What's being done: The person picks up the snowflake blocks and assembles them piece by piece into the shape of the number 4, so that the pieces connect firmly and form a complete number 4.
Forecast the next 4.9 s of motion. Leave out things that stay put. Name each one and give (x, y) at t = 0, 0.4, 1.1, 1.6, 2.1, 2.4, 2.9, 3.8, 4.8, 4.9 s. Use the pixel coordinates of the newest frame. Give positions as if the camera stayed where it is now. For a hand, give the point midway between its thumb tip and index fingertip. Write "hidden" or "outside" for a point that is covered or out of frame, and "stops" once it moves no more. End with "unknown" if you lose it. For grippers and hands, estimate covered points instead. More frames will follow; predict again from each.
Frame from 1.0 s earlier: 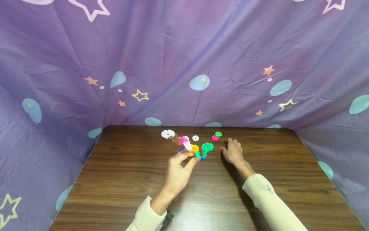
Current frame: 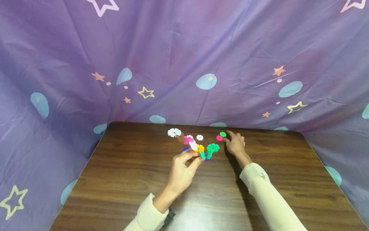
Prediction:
light green snowflake block: (223, 134) (222, 136) hidden hidden (217, 161) (222, 156) (226, 147) (230, 142) (221, 144) (221, 144)
right hand: (230, 133) (227, 135) (223, 147) (214, 156) (218, 162) (223, 157) (227, 145) (235, 138) (225, 143) (225, 143)

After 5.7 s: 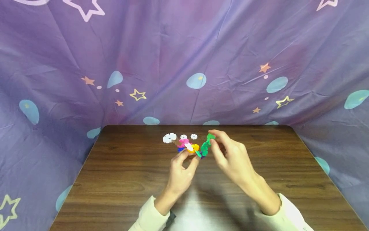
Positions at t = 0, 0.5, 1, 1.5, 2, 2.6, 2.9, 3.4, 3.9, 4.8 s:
multicolored snowflake block assembly: (191, 148) (191, 144) (185, 147) (186, 149) (186, 151) (186, 151) (184, 151) (185, 152) (187, 154) (187, 155)
light green snowflake block: (210, 137) (210, 139) (204, 139) (205, 142) (206, 146) (206, 146) (205, 147) (205, 148) (206, 150) (207, 150)
pink snowflake block: (212, 135) (212, 135) (212, 135) (212, 135) (212, 135) (212, 135) (212, 135) (212, 136) (212, 144) (218, 147)
right hand: (215, 136) (214, 137) (224, 133) (231, 149) (227, 147) (222, 138) (220, 135) (218, 136) (220, 144) (224, 148)

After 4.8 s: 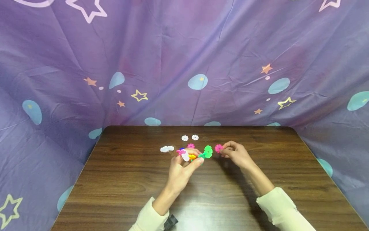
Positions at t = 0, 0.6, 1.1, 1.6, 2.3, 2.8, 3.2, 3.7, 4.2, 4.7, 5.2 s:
light green snowflake block: (208, 151) (208, 151) (208, 151) (208, 152) (208, 154) (205, 151) (200, 150) stops
pink snowflake block: (219, 148) (222, 143) (223, 143) (224, 145) (215, 150) (210, 147) (205, 144) (209, 145) stops
right hand: (225, 149) (228, 144) (229, 143) (227, 143) (222, 146) (219, 145) (220, 141) (220, 159) (220, 160) (215, 155) (208, 151)

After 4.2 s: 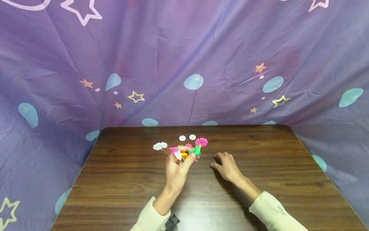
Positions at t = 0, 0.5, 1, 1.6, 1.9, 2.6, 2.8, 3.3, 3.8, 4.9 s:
pink snowflake block: (189, 145) (189, 145) (189, 145) (189, 145) (189, 145) (198, 147) (201, 147) (207, 148) (216, 137) (209, 136)
right hand: (217, 159) (212, 154) (205, 150) (202, 148) (201, 146) unknown

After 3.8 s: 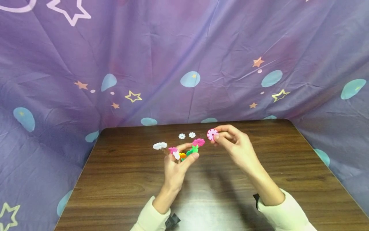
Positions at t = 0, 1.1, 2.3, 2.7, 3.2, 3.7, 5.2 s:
multicolored snowflake block assembly: (180, 154) (182, 155) (181, 158) (179, 157) (171, 152) (166, 150) (171, 153)
light green snowflake block: (195, 149) (196, 150) (195, 150) (193, 148) (185, 144) (180, 143) (185, 147)
pink snowflake block: (198, 142) (200, 143) (199, 144) (197, 142) (189, 137) (183, 136) (188, 142)
pink snowflake block: (212, 135) (204, 135) (202, 136) (199, 134) (191, 130) (186, 128) (189, 134)
left hand: (200, 148) (201, 148) (201, 149) (200, 147) (191, 143) (186, 142) (192, 144)
right hand: (218, 133) (211, 133) (208, 135) (207, 133) (208, 129) (218, 153) (206, 133)

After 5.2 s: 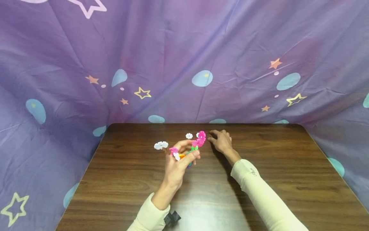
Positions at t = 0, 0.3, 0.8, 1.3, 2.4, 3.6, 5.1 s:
pink snowflake block: (201, 136) (201, 137) (203, 138) (206, 139) (206, 140) (207, 141) (203, 141)
brown snowflake block: (210, 138) (212, 140) (217, 147) (219, 148) (217, 138) (216, 135) (208, 134)
right hand: (214, 134) (216, 138) (222, 143) (225, 142) (222, 135) (223, 131) (222, 142)

